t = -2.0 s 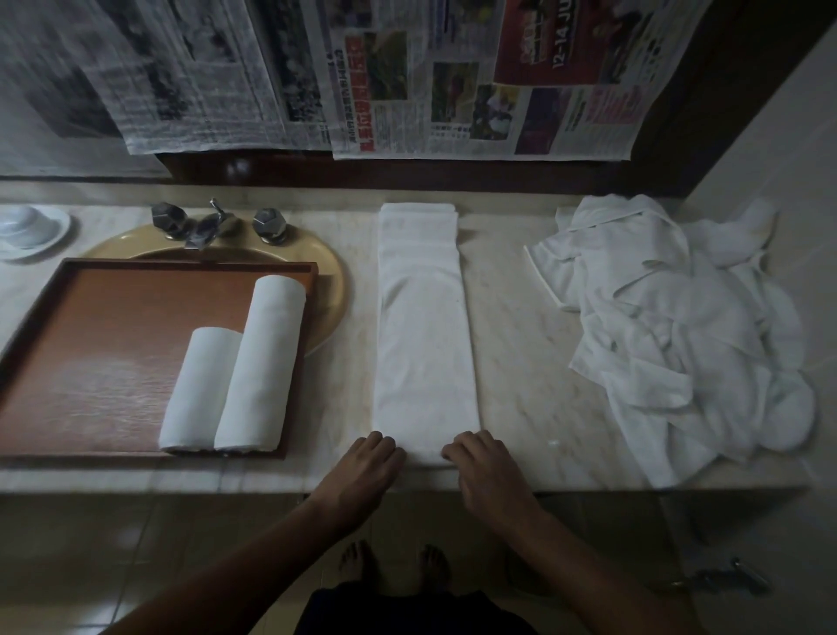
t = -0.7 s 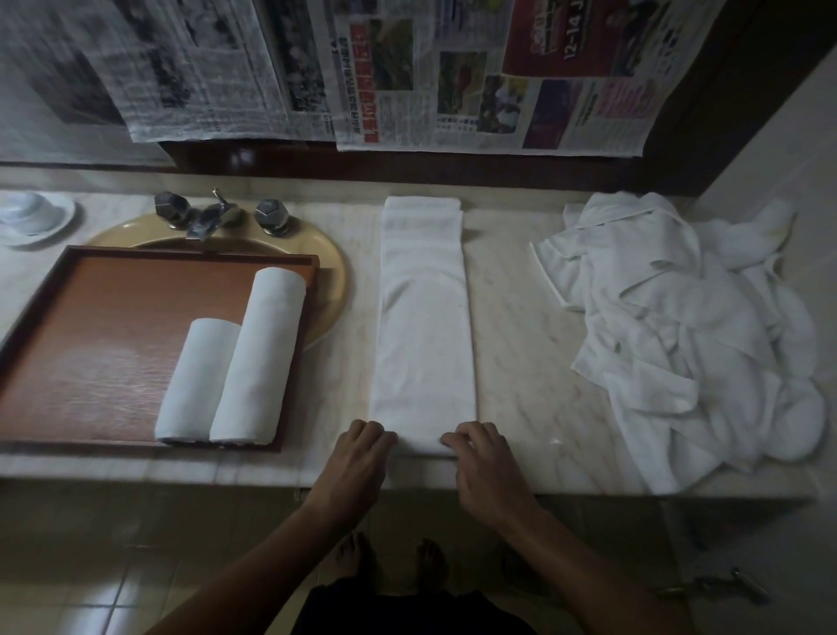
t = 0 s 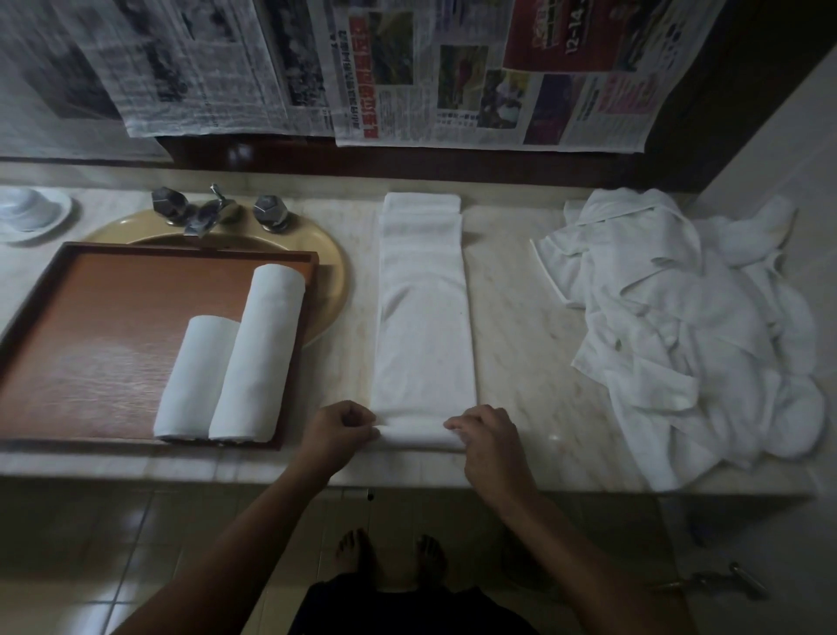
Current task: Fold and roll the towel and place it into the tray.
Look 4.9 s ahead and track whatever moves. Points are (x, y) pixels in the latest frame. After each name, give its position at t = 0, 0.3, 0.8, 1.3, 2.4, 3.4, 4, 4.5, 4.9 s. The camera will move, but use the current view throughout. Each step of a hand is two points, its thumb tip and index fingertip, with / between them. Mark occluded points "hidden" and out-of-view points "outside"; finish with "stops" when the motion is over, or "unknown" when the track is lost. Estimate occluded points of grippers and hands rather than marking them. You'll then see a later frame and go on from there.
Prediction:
left hand: (375, 435)/(371, 425) (374, 420)/(368, 418) (380, 452)/(399, 429) (386, 438)/(401, 427) (392, 428)/(392, 427) (379, 460)/(393, 425) (391, 438)/(392, 427) (403, 465)/(409, 405) (384, 434)/(400, 391)
right hand: (474, 445)/(449, 428) (463, 457)/(447, 429) (465, 445)/(445, 420) (450, 460)/(444, 432) (449, 445)/(437, 428) (456, 473)/(452, 437) (457, 453)/(450, 423) (442, 452)/(437, 407) (462, 434)/(437, 389)

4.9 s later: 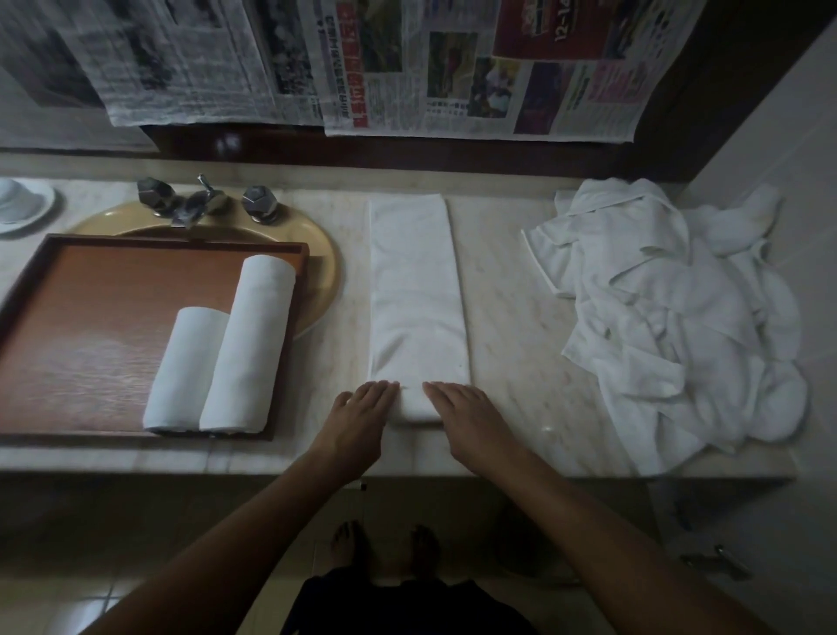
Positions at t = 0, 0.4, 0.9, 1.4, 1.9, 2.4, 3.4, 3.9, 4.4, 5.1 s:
white hand towel: (417, 314) (420, 339) (422, 335) (421, 331) (422, 324) (419, 337) (418, 351) (420, 355) (419, 343) (421, 373)
left hand: (376, 423)/(392, 381) (380, 447)/(383, 425) (384, 413)/(378, 408) (386, 417)/(368, 382) (400, 415)/(408, 389) (390, 435)/(396, 393) (386, 416)/(384, 407) (391, 441)/(405, 416) (405, 404)/(404, 379) (401, 460)/(397, 423)
right hand: (454, 423)/(429, 379) (445, 444)/(441, 422) (437, 448)/(429, 411) (460, 446)/(433, 396) (448, 445)/(437, 391) (466, 448)/(438, 404) (441, 461)/(426, 420) (431, 428)/(423, 403) (448, 454)/(430, 393) (427, 455)/(434, 423)

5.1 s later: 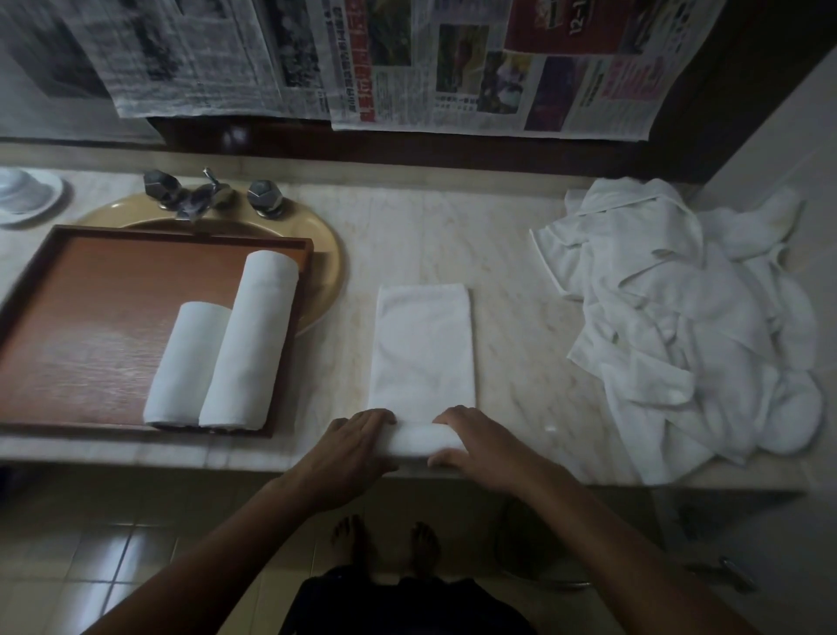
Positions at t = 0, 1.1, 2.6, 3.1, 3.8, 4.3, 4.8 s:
white hand towel: (422, 374) (424, 359) (423, 380) (426, 378) (423, 410) (422, 415) (417, 401)
left hand: (400, 462)/(397, 423) (404, 437)/(411, 391) (407, 411)/(399, 386) (392, 425)/(408, 368) (408, 460)/(409, 390) (416, 434)/(413, 403) (398, 396)/(361, 383)
right hand: (427, 458)/(434, 425) (438, 446)/(428, 385) (451, 456)/(438, 391) (445, 428)/(435, 367) (446, 483)/(431, 410) (435, 458)/(426, 393) (448, 433)/(426, 366)

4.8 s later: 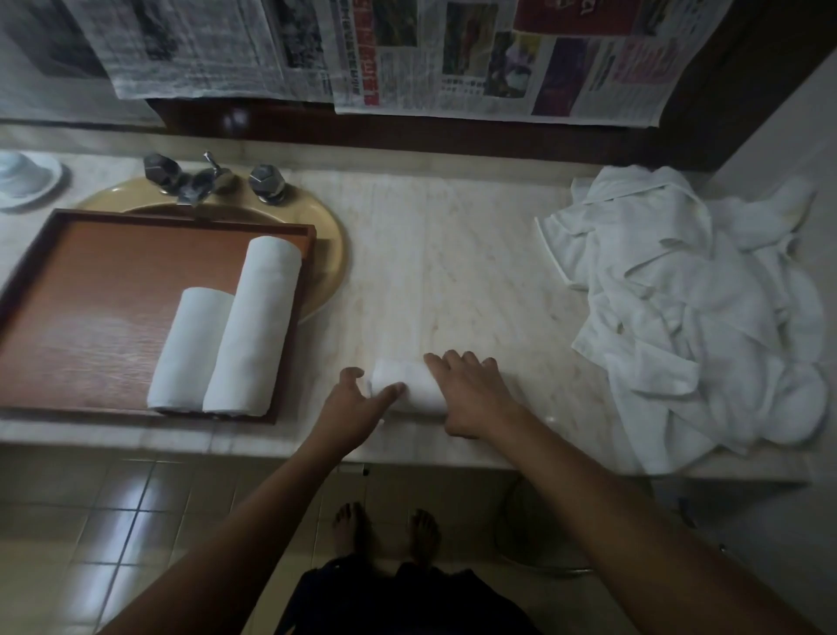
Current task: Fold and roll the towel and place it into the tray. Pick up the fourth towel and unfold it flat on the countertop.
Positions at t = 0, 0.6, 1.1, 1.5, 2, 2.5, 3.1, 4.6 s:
white hand towel: (420, 389) (411, 399) (287, 336) (137, 317) (150, 350) (145, 349) (140, 347) hidden
left hand: (401, 384)/(363, 370) (395, 366)/(388, 372) (227, 324)/(231, 303) (73, 332)/(82, 318) (79, 355)/(108, 354) (106, 346)/(120, 323) (121, 359)/(122, 299) (559, 297)/(574, 290)
right hand: (450, 421)/(429, 354) (419, 436)/(422, 365) (314, 323)/(330, 297) (132, 255)/(159, 244) (95, 297)/(150, 275) (194, 289)/(224, 263) (233, 344)/(287, 325) (697, 333)/(731, 306)

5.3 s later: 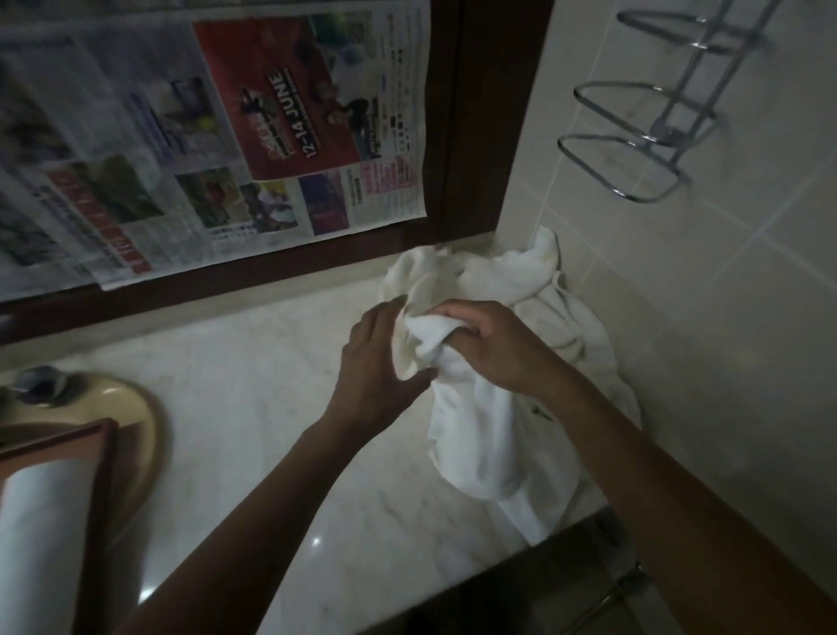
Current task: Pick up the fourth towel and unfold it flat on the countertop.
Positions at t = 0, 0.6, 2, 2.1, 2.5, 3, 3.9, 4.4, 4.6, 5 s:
white hand towel with small label: (464, 386) (337, 506) outside outside outside outside (301, 591) (305, 471) (301, 435) (299, 419)
left hand: (435, 371)/(408, 311) (261, 475)/(291, 458) outside outside outside outside (127, 523)/(107, 548) (166, 351)/(159, 358) (176, 323)/(170, 334) (198, 334)/(181, 327)
right hand: (447, 330)/(419, 321) (439, 390)/(427, 401) outside outside outside/(253, 629) outside (390, 415)/(393, 423) (344, 296)/(358, 303) (343, 279)/(356, 288) (337, 295)/(348, 283)

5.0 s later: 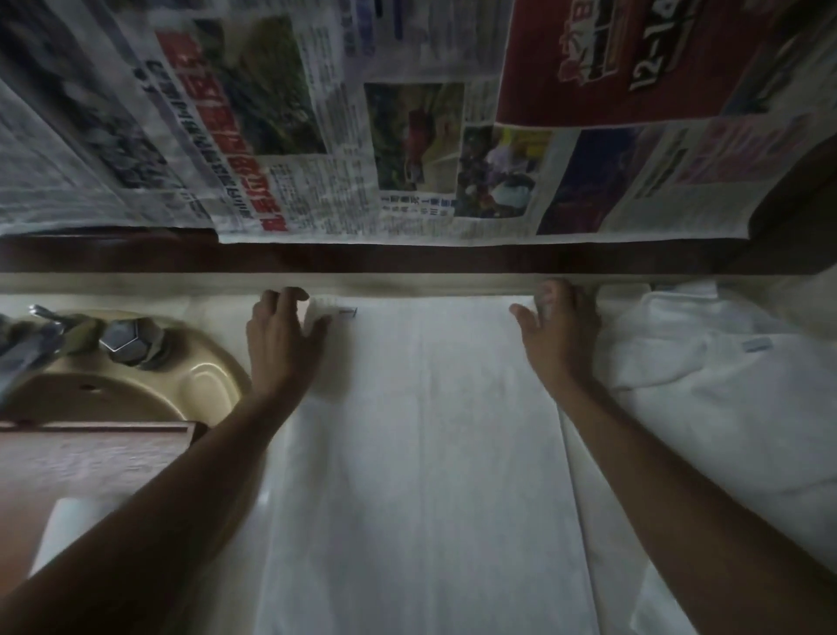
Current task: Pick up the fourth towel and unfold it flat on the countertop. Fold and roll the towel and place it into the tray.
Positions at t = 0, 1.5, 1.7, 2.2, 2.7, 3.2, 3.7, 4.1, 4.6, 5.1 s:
white hand towel with small label: (425, 484) (418, 587) (418, 587) (418, 625) outside outside (412, 601) (420, 614) outside (368, 630)
left hand: (324, 320)/(306, 304) (308, 593)/(288, 526) outside/(367, 622) outside outside outside (560, 613)/(547, 566) (586, 606)/(552, 580) (574, 608)/(567, 629) (331, 613)/outside
right hand: (518, 312)/(540, 299) (548, 544)/(559, 495) outside/(456, 609) outside outside (549, 549)/(550, 508) (529, 355)/(542, 330) (531, 337)/(539, 336) (551, 331)/(533, 326) (333, 328)/(347, 329)

